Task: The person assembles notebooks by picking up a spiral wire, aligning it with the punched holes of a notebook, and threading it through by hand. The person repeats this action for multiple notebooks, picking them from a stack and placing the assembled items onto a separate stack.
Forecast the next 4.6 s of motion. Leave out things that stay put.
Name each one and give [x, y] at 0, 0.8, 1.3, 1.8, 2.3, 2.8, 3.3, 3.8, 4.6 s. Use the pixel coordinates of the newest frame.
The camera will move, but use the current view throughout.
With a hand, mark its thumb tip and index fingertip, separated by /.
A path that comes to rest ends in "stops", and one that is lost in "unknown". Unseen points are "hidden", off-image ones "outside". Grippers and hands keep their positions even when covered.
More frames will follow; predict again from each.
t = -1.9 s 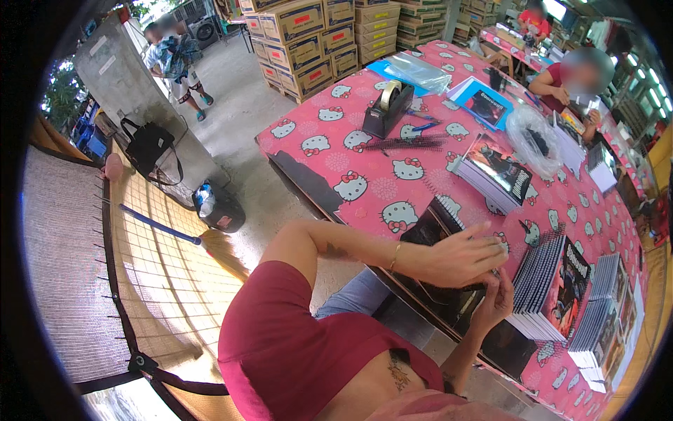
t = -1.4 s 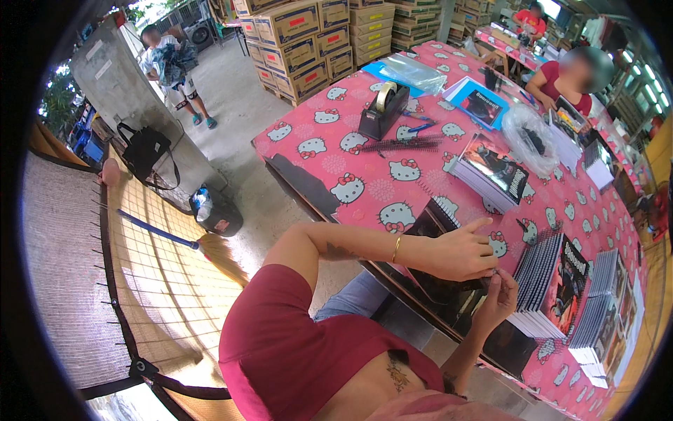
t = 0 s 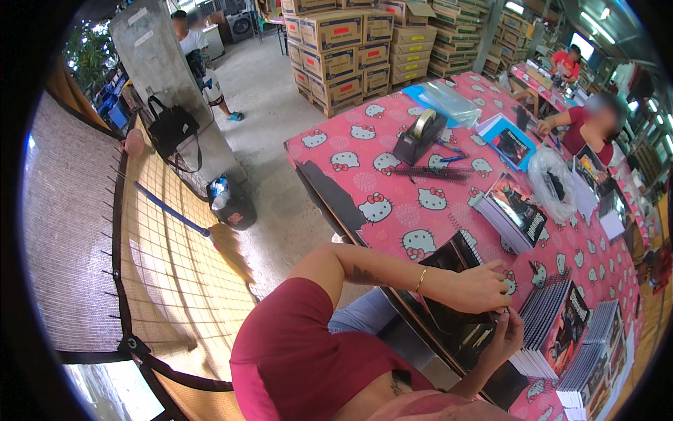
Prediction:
Warriors spiral notebook: [465, 250] [464, 250] [463, 251] [463, 251] [464, 251] [464, 249] [474, 295] [576, 295] [566, 335]
left hand: [494, 310]/[501, 303] [499, 314]/[498, 305] [495, 314]/[498, 304] [491, 310]/[502, 303] [491, 306]/[500, 297] [485, 303]/[492, 293] [474, 294]/[485, 284] [561, 259]/[573, 254] [548, 299]/[567, 305]
right hand: [506, 315]/[508, 308] [509, 316]/[507, 313] [507, 313]/[510, 316] [504, 315]/[511, 307] [500, 317]/[508, 308] [550, 370]/[560, 359] [559, 373]/[570, 371] [551, 369]/[563, 370] [547, 380]/[564, 380]

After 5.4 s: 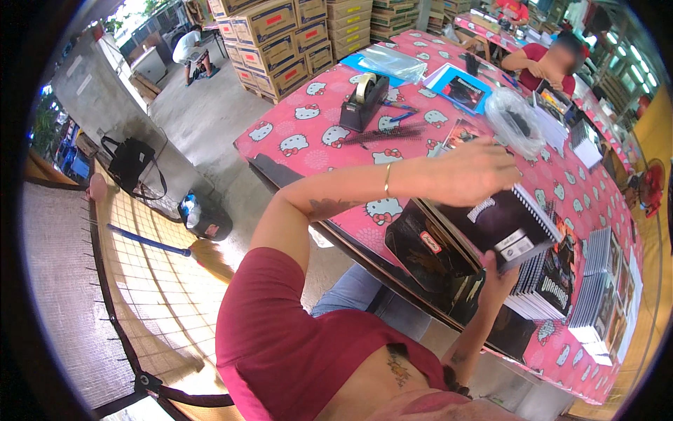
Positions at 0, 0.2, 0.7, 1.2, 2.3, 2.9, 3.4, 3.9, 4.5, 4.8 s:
Warriors spiral notebook: [503, 223] [502, 236] [458, 238] [462, 237] [467, 240] [469, 239] [483, 242] [488, 245] [454, 218] [451, 216]
black spiral wire: hidden hidden hidden [382, 130] [399, 195] [364, 203] [392, 194] [397, 189] [398, 186] [396, 182]
left hand: [501, 188]/[508, 181] [487, 207]/[498, 199] [433, 212]/[441, 190] [390, 136]/[390, 129] [416, 199]/[424, 187] [411, 198]/[417, 187] [424, 204]/[430, 193] [430, 207]/[434, 193] [432, 206]/[436, 196] [439, 211]/[439, 197]
right hand: [490, 252]/[505, 244] [476, 259]/[483, 257] [464, 257]/[484, 242] [481, 256]/[494, 247] [426, 214]/[432, 203] [429, 203]/[433, 196] [436, 205]/[439, 199] [443, 209]/[446, 199] [451, 216]/[452, 207] [453, 217]/[452, 209]

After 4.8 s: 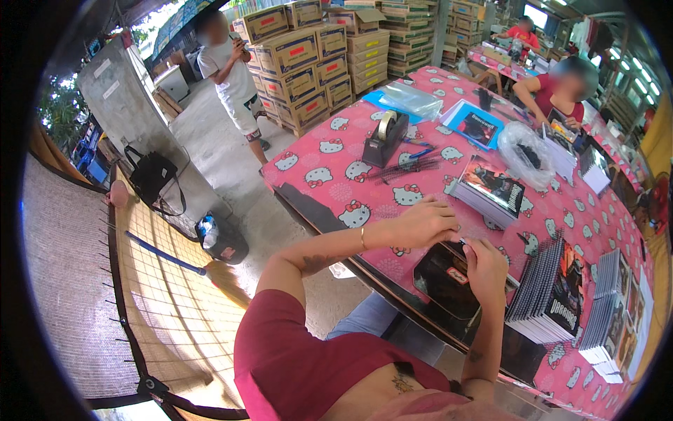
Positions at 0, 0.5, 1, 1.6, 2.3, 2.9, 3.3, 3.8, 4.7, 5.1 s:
Warriors spiral notebook: [465, 248] [468, 250] [479, 257] [485, 262] [477, 267] [461, 254] [462, 257] [467, 261] [621, 275] [610, 291]
black spiral wire: [415, 216] [422, 218] [427, 220] [437, 223] [460, 241] [464, 246] [468, 250] [470, 253] [616, 265] [615, 288]
left hand: [454, 243]/[454, 230] [448, 279]/[458, 239] [460, 269]/[472, 228] [464, 288]/[481, 248] [474, 285]/[486, 252] [463, 296]/[485, 259] [474, 295]/[499, 261] [488, 277]/[491, 270] [586, 241]/[600, 231] [622, 271]/[632, 250]
right hand: [468, 248]/[467, 241] [470, 245]/[470, 238] [484, 268]/[485, 258] [483, 270]/[492, 250] [485, 281]/[490, 276] [475, 277]/[477, 268] [475, 275]/[477, 264] [497, 282]/[496, 278] [576, 333]/[598, 329] [572, 312]/[614, 300]

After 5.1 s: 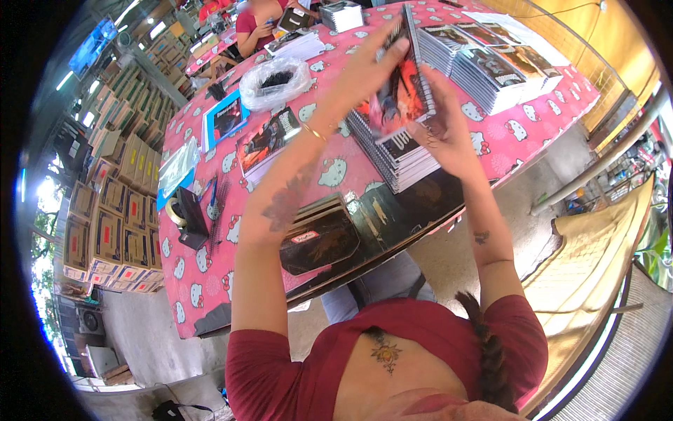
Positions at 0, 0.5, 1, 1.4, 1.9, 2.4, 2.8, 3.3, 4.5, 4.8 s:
Warriors spiral notebook: [400, 79] [410, 111] [403, 112] stops
Warriors spiral notebook: [267, 140] [267, 140] [267, 140] [262, 143] [293, 193] [280, 226] [291, 212] [288, 207] [314, 196] [314, 192]
black spiral wire: [419, 63] [433, 96] [430, 97] [430, 97] hidden hidden hidden hidden hidden hidden
black spiral wire: hidden hidden hidden hidden hidden hidden [215, 216] [242, 228] [242, 240] [236, 236]
left hand: [406, 45]/[397, 22] [400, 88]/[388, 68] [348, 86]/[339, 76] [265, 163]/[265, 153] [267, 190]/[268, 179] [265, 236]/[252, 219] [220, 212]/[217, 209] [247, 223]/[241, 210] [267, 230]/[261, 218] [270, 221]/[261, 214]
right hand: [410, 130]/[431, 70] [476, 118]/[496, 85] [390, 161]/[396, 140] [364, 179]/[365, 154] [335, 209]/[333, 191] [330, 213]/[331, 186] [338, 202]/[339, 182] [279, 223]/[271, 211] [275, 220]/[276, 215] [284, 212]/[284, 209]

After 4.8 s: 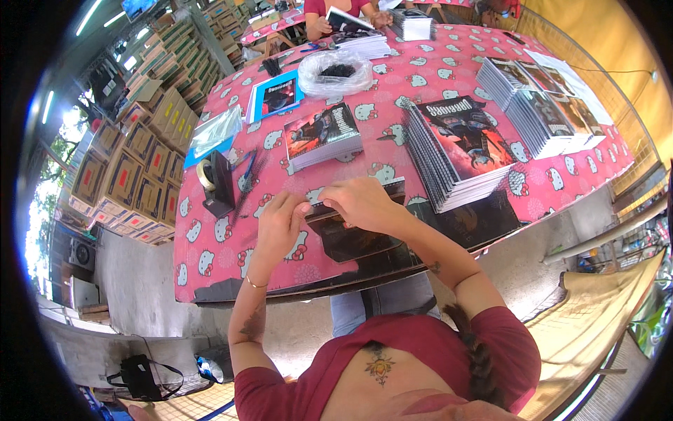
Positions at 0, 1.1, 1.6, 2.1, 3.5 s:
Warriors spiral notebook: [376, 193] [355, 203] [357, 200] [369, 198] [358, 204]
black spiral wire: [271, 215] [302, 203] [330, 201] [360, 196] [352, 197]
left hand: [311, 209]/[303, 199] [346, 218]/[317, 185] [358, 227]/[334, 190] [357, 219]/[338, 183] [394, 218]/[378, 178]
right hand: [328, 204]/[328, 201] [357, 203]/[350, 194] [361, 205]/[354, 186] [380, 201]/[380, 191] [385, 208]/[379, 196]

